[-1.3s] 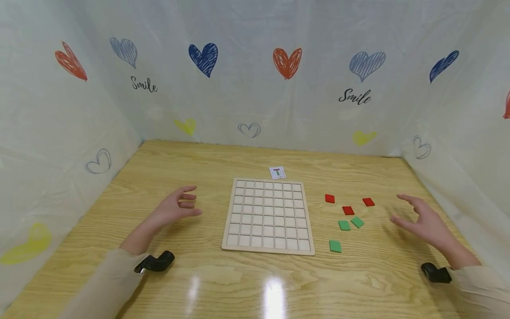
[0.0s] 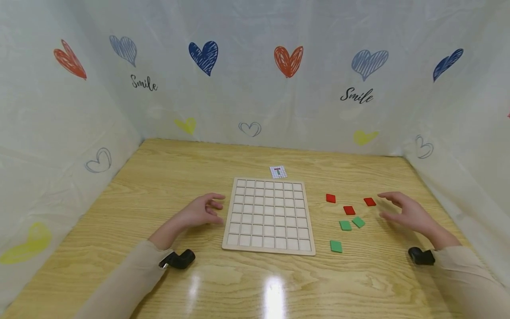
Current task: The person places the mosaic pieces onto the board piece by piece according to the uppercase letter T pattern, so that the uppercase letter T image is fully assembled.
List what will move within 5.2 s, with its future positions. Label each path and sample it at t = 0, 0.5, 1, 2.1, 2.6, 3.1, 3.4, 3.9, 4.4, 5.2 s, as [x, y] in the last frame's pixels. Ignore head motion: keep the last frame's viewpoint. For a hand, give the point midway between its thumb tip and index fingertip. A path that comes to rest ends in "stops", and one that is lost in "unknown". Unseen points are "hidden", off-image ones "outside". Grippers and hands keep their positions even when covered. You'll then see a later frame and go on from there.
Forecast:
red square mosaic tile: [370, 202] [370, 202] [370, 202] [366, 203] [358, 201] [346, 197] [338, 194] [325, 192] [314, 190] [297, 188]
right hand: [380, 206] [376, 204] [370, 204] [364, 205] [356, 204] [344, 200] [335, 198] [322, 194] [311, 193] [293, 192]

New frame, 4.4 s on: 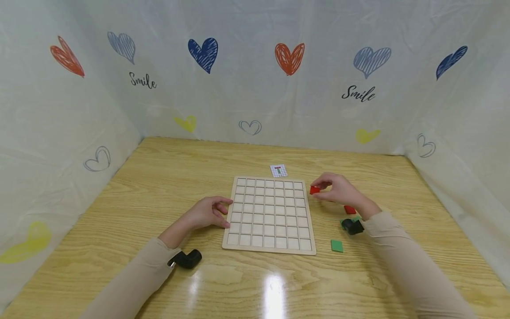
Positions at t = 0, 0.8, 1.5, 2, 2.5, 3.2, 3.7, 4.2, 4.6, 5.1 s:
red square mosaic tile: [315, 190] [297, 187] [282, 187] [271, 186] [262, 186] [260, 188] stops
right hand: [311, 192] [294, 191] [278, 190] [266, 189] [258, 190] [254, 192] [255, 193] [258, 192] [269, 191] [281, 190]

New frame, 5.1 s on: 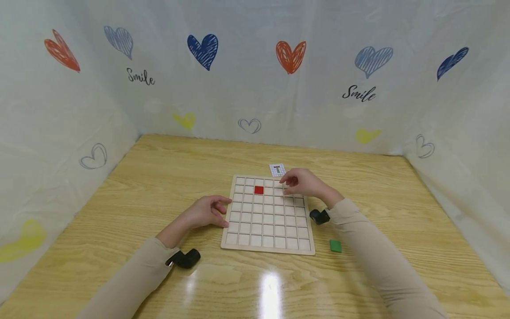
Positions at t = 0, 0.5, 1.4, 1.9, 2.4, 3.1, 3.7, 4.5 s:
red square mosaic tile: [330, 197] [330, 197] [330, 197] [330, 197] [330, 197] [329, 197] [329, 196] [315, 194]
right hand: [280, 190] [289, 191] [308, 193] [319, 194] [327, 197] [330, 199] [329, 199] [315, 196]

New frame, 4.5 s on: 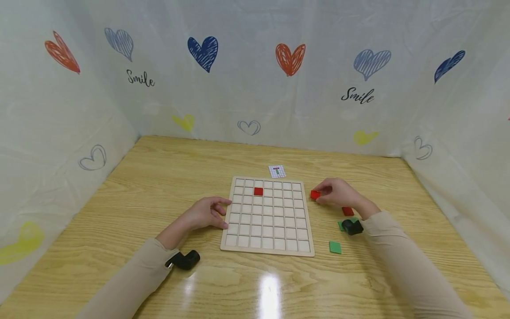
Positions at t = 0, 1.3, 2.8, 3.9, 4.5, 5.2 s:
red square mosaic tile: [315, 195] [287, 189] [268, 191] stops
right hand: [315, 197] [286, 191] [266, 194] [272, 195] [284, 195] [300, 198]

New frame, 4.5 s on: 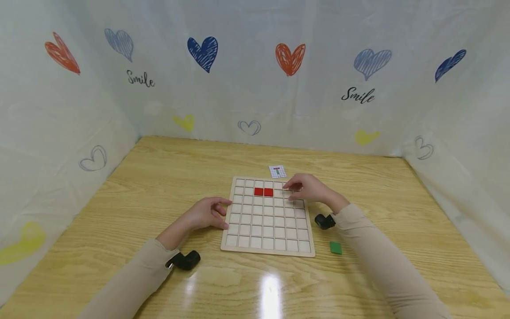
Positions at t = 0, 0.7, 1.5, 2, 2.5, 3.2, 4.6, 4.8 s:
red square mosaic tile: [349, 211] [349, 211] [349, 211] [349, 211] [349, 211] [348, 210] [341, 207] [338, 205]
right hand: [284, 196] [301, 198] [318, 202] [330, 205] [339, 208] [345, 212] [340, 209] [337, 208]

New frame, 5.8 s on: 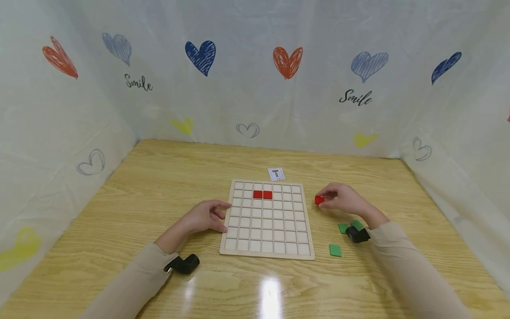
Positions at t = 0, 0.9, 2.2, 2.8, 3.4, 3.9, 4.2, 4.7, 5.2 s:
red square mosaic tile: [320, 200] [302, 195] [279, 193] stops
right hand: [318, 203] [300, 198] [277, 196] [273, 198] [280, 198] [282, 200] [275, 199] [275, 198] [283, 201]

